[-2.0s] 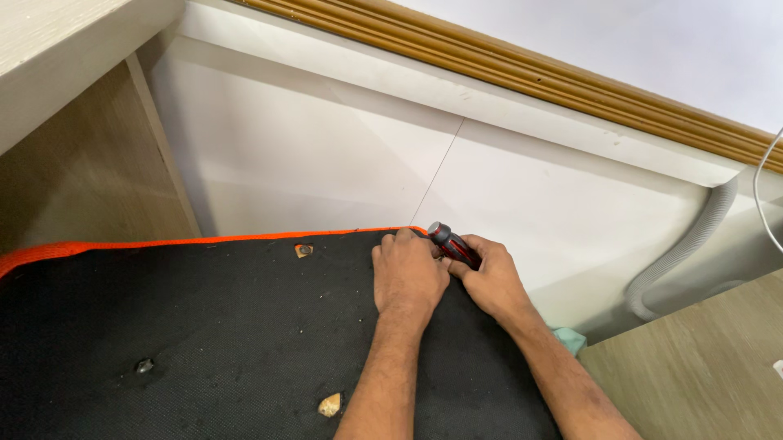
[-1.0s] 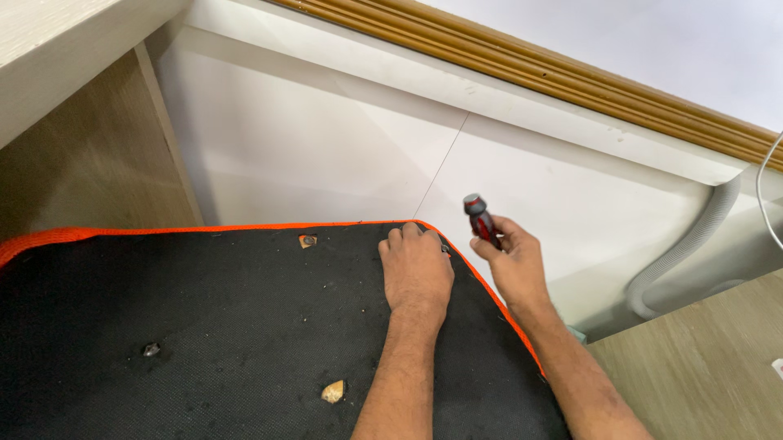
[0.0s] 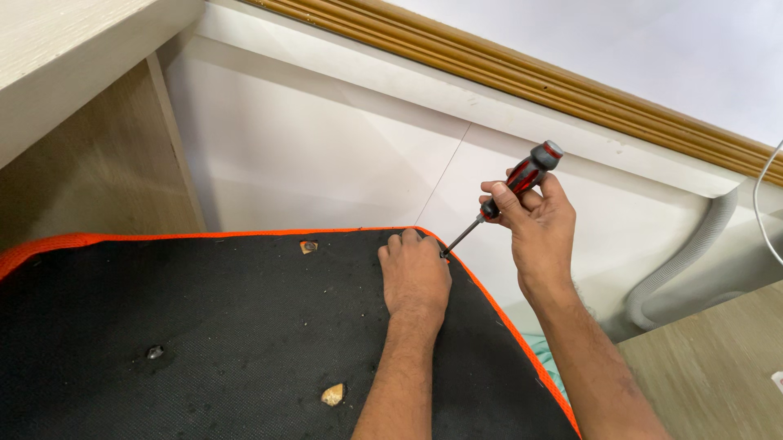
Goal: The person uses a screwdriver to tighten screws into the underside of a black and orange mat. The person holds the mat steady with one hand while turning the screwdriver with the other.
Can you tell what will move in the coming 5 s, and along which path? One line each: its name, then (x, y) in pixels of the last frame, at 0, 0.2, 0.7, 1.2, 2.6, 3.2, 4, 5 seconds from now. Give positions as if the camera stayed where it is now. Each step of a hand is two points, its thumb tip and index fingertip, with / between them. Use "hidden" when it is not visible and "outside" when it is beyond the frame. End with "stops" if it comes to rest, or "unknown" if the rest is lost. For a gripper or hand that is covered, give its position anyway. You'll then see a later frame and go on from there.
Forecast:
red and black screwdriver: (505, 196) (501, 193) (486, 182) (490, 186) (496, 185) (486, 179) stops
right hand: (498, 185)/(509, 173) (489, 187)/(503, 166) (471, 190)/(484, 172) (473, 202)/(488, 178) (480, 189)/(488, 169) (467, 190)/(479, 178) (477, 199)/(474, 176) (464, 196)/(482, 177)

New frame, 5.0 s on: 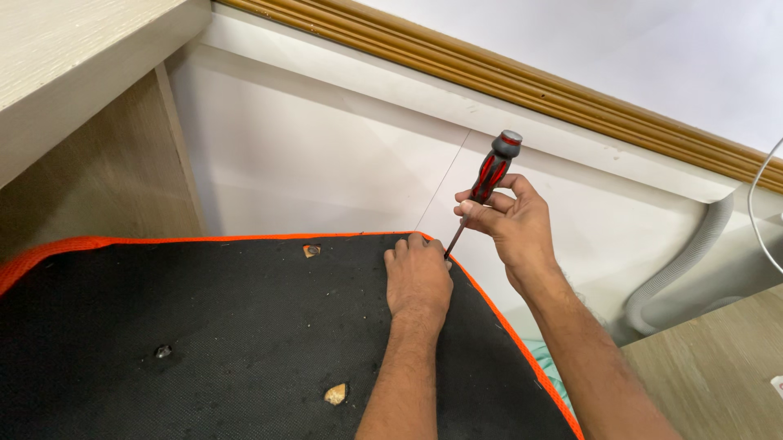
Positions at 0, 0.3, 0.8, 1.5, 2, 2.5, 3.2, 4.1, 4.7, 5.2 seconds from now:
red and black screwdriver: (483, 187) (482, 187) (487, 185) (480, 186) (490, 186) (482, 188) (485, 189) (499, 202) (492, 200) (499, 201)
right hand: (465, 202)/(483, 184) (461, 202)/(478, 186) (473, 199)/(475, 184) (472, 195)/(474, 168) (462, 194)/(486, 182) (457, 202)/(476, 189) (465, 205)/(480, 185) (470, 207)/(489, 188) (479, 212)/(488, 187) (480, 209)/(494, 189)

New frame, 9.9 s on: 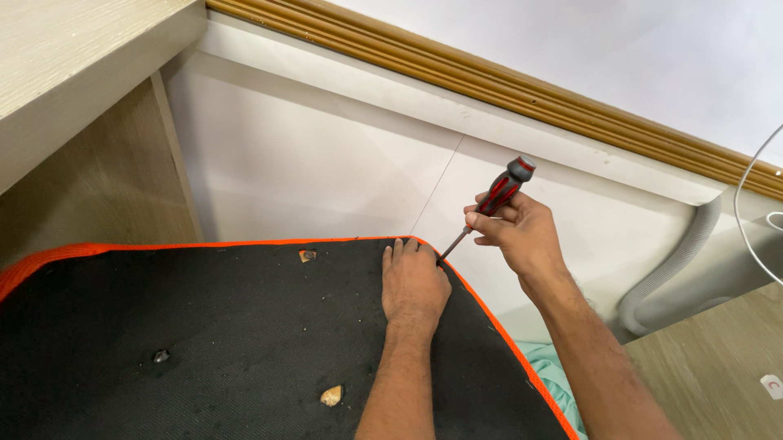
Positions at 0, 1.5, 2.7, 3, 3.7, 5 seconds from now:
red and black screwdriver: (488, 205) (490, 207) (504, 203) (527, 216) (491, 220) (487, 289)
right hand: (471, 217)/(480, 200) (474, 221)/(482, 200) (520, 182)/(534, 159) (548, 178)/(555, 167) (481, 239)/(472, 250) (511, 306)/(512, 315)

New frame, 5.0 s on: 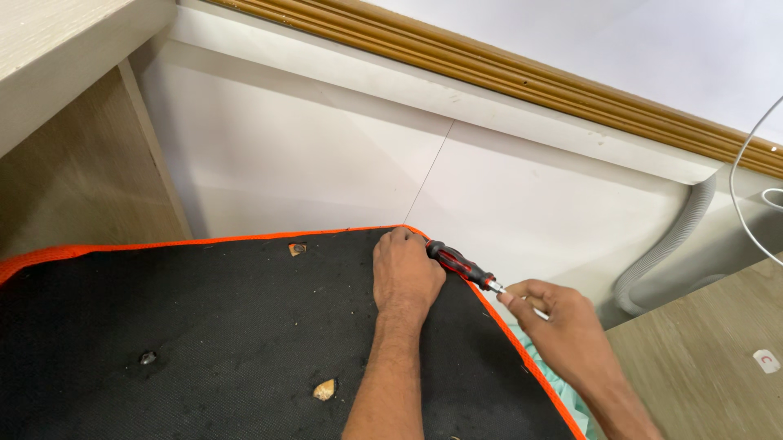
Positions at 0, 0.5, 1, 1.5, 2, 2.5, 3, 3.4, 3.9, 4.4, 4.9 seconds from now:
red and black screwdriver: (480, 277) (480, 231) (489, 223) (496, 222) (487, 244) (493, 244) (529, 212) (503, 208) (493, 209) (481, 196) (483, 198)
right hand: (503, 293)/(505, 302) (504, 212)/(491, 219) (488, 216)/(479, 210) (495, 213)/(488, 207) (503, 238)/(476, 219) (490, 259)/(478, 219) (523, 199)/(502, 210) (490, 204)/(501, 202) (479, 208)/(490, 202) (473, 196)/(486, 179) (469, 196)/(481, 172)

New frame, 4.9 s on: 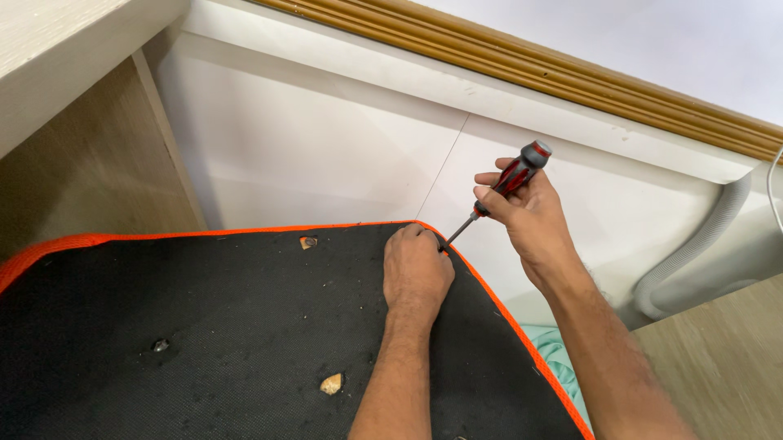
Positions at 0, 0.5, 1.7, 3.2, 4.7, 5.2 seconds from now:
right hand: (483, 191)/(496, 166) (481, 197)/(492, 171) (486, 197)/(502, 177) (480, 201)/(496, 181) (487, 201)/(502, 184) (487, 201)/(498, 176)

